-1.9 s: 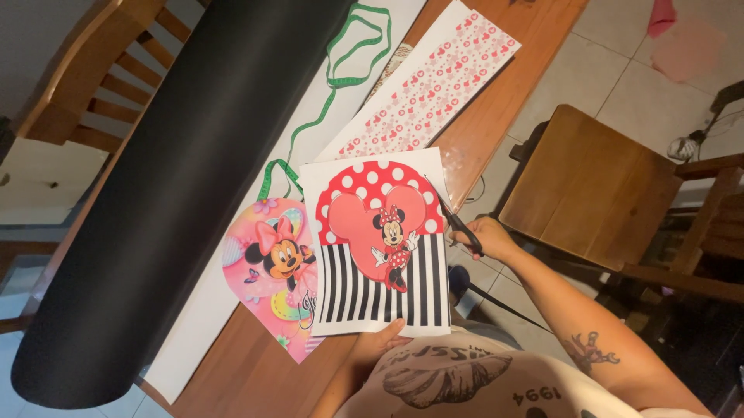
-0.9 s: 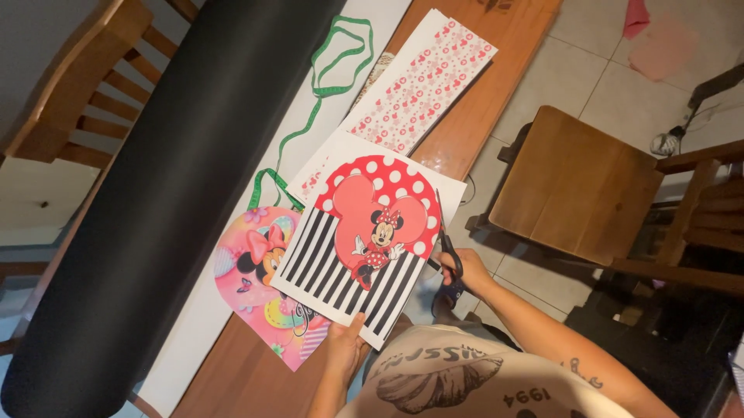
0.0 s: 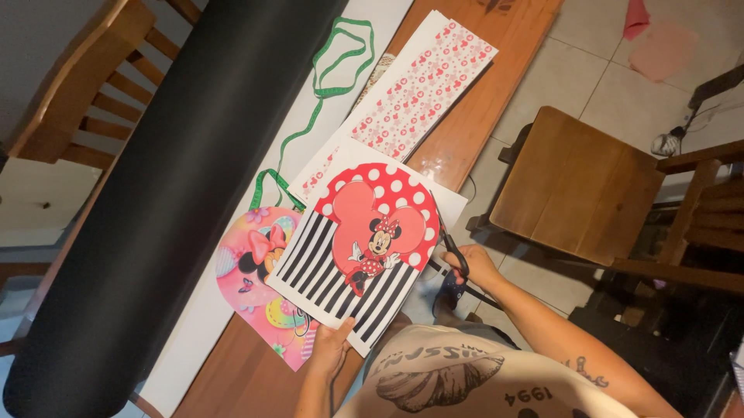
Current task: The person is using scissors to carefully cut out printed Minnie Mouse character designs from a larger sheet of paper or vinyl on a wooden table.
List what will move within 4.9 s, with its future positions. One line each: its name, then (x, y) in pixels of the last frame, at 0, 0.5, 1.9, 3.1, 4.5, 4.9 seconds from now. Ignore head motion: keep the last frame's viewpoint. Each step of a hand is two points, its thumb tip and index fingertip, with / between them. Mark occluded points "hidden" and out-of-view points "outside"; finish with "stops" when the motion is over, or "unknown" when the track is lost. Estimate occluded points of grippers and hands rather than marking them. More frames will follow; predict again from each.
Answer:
red polka-dot and striped Minnie Mouse print: (367, 242) (364, 244) (348, 252) (349, 257) (356, 268) (356, 268)
black-handled scissors: (449, 242) (448, 239) (438, 262) (444, 264) (450, 262) (452, 259)
left hand: (353, 319)/(353, 304) (344, 320)/(340, 299) (381, 292)/(387, 286) (378, 303)/(382, 298) (377, 315)/(380, 307) (375, 316)/(381, 312)
right hand: (440, 255)/(456, 271) (442, 252)/(454, 268) (424, 268)/(441, 291) (429, 274)/(452, 294) (435, 273)/(452, 285) (439, 271)/(462, 285)

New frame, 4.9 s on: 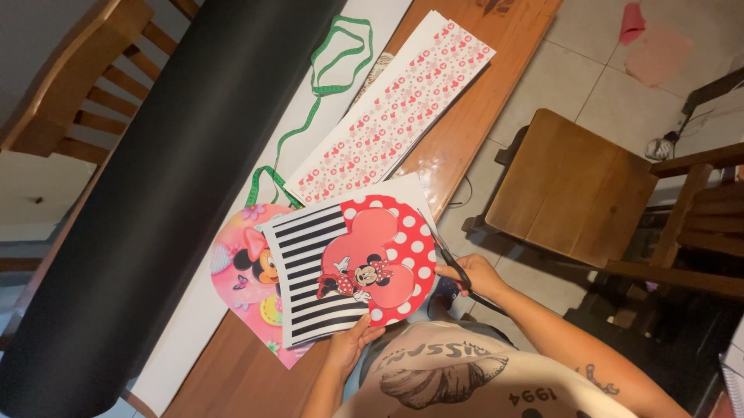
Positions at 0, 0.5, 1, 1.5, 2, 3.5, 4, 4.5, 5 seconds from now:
red polka-dot and striped Minnie Mouse print: (352, 266) (338, 263) (341, 267) (346, 270) (347, 271) (346, 240) stops
black-handled scissors: (448, 258) (431, 274) (436, 272) (437, 268) (440, 267) (433, 264) (438, 264) stops
left hand: (370, 314)/(377, 310) (372, 306)/(360, 286) (376, 313)/(363, 294) (377, 318)/(365, 297) (374, 321)/(365, 300) (382, 300)/(372, 283) (377, 302)/(365, 284) (374, 304)/(365, 289) (372, 311)/(369, 296)
right hand: (434, 269)/(458, 284) (420, 286)/(439, 305) (422, 282)/(444, 298) (424, 281)/(447, 295) (429, 281)/(453, 295) (421, 271)/(434, 295) (425, 275)/(449, 292) (427, 272)/(453, 288) (426, 271)/(452, 285)

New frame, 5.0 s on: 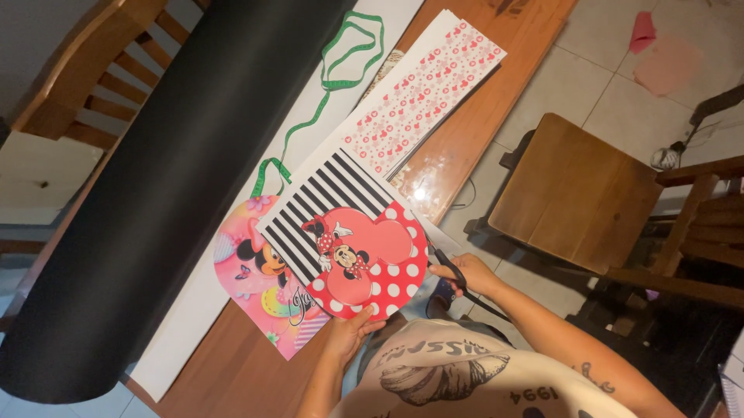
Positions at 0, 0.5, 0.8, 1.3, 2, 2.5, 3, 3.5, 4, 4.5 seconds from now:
red polka-dot and striped Minnie Mouse print: (346, 238) (338, 239) (339, 241) (338, 241) (342, 243) (346, 247) (349, 251) (353, 254) stops
black-handled scissors: (443, 259) (430, 274) (431, 270) (432, 271) (432, 266) (431, 264) (433, 263) (434, 261) (433, 257) (428, 250)
left hand: (373, 307)/(370, 292) (368, 302)/(358, 286) (374, 304)/(359, 286) (371, 306)/(359, 290) (373, 310)/(363, 294) (377, 313)/(372, 301) (380, 319)/(377, 304) (382, 324)/(379, 303) stops
right hand: (428, 268)/(454, 284) (418, 284)/(438, 302) (415, 281)/(438, 297) (416, 281)/(443, 300) (425, 277)/(439, 294) (423, 273)/(438, 287) (417, 269)/(436, 284) (416, 264)/(435, 278) (420, 262)/(430, 273) (416, 253)/(426, 265)

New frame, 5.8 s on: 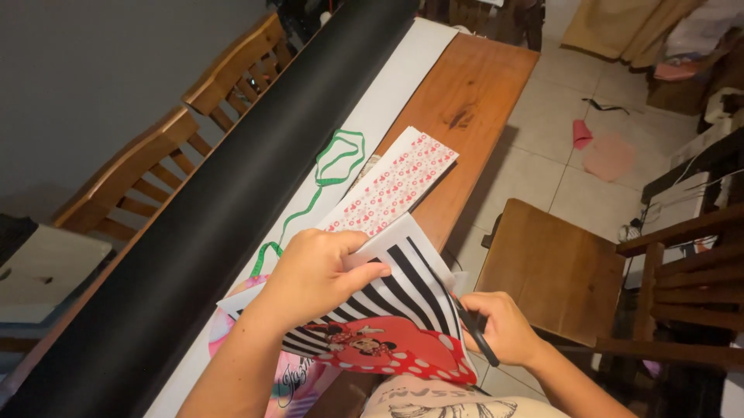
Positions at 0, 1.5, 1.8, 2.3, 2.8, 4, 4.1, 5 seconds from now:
red polka-dot and striped Minnie Mouse print: (372, 316) (419, 344) (421, 344) (425, 340) (404, 341) (348, 273) (341, 279) (342, 287)
black-handled scissors: (468, 322) (487, 320) (487, 316) (489, 312) (480, 279) (445, 301) (450, 312) (437, 337)
left hand: (387, 267)/(333, 269) (434, 304)/(413, 307) (440, 308)/(396, 309) (444, 307)/(389, 294) (421, 317)/(387, 309) (367, 306)/(374, 304) (369, 311)/(367, 304) (371, 320)/(373, 314)
right hand: (458, 328)/(483, 326) (486, 338)/(503, 339) (483, 335)/(495, 335) (477, 325)/(486, 332) (465, 302)/(471, 316) (428, 309)/(437, 322) (435, 321)/(442, 336) (426, 349)/(435, 365)

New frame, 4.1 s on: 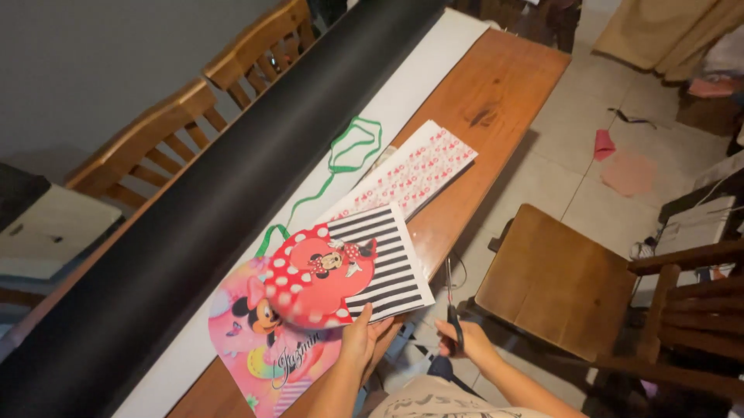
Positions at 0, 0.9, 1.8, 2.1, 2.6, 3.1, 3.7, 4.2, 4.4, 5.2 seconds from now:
red polka-dot and striped Minnie Mouse print: (345, 268) (345, 276) (346, 276) (347, 281) (349, 288) (352, 292) (358, 299) (358, 304) (358, 307) (359, 314)
black-handled scissors: (452, 313) (437, 337) (439, 341) (439, 342) (440, 347) (439, 343) (441, 345) (440, 341) (439, 343) (439, 337)
left hand: (371, 303)/(369, 296) (371, 312)/(373, 306) (376, 318)/(373, 308) (377, 323)/(379, 315) (377, 330)/(378, 321) (379, 335)/(380, 327) (385, 339)/(385, 338) (386, 347)/(393, 345) (385, 348)/(387, 350) (387, 357)/(399, 362)
right hand: (436, 321)/(441, 336) (424, 348)/(432, 365) (424, 352)/(441, 372) (423, 352)/(440, 371) (428, 358)/(440, 372) (428, 355)/(438, 368) (427, 347)/(435, 359) (434, 350)/(435, 355) (435, 351)/(438, 356) (429, 339)/(433, 349)

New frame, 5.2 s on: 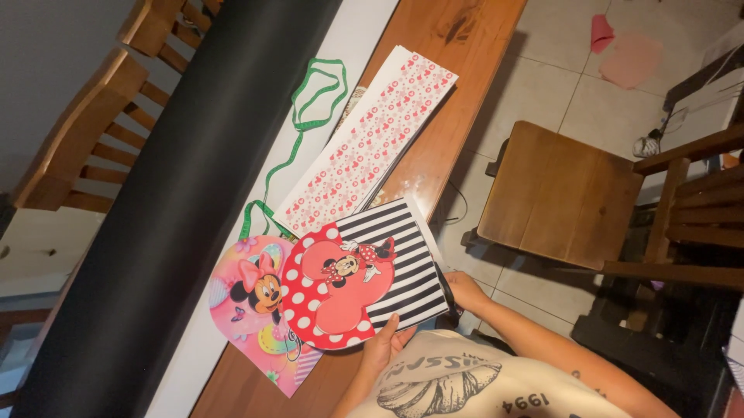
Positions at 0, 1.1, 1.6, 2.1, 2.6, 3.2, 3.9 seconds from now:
red polka-dot and striped Minnie Mouse print: (362, 276) (363, 280) (365, 281) (367, 280) (368, 284) (373, 286) (283, 300)
black-handled scissors: (445, 284) (440, 274) (439, 268) (437, 261) (437, 250) (455, 228) (430, 271)
left hand: (397, 313)/(409, 314) (395, 321)/(405, 325) (397, 321)/(412, 322) (398, 324)/(405, 324) (398, 326)/(406, 331) (398, 328)/(395, 332) (252, 336)/(242, 324)
right hand: (436, 289)/(441, 297) (431, 277)/(438, 287) (429, 267)/(431, 278) (427, 260)/(431, 271) (430, 256)/(440, 263) (438, 232)/(435, 236) (417, 287)/(420, 284)

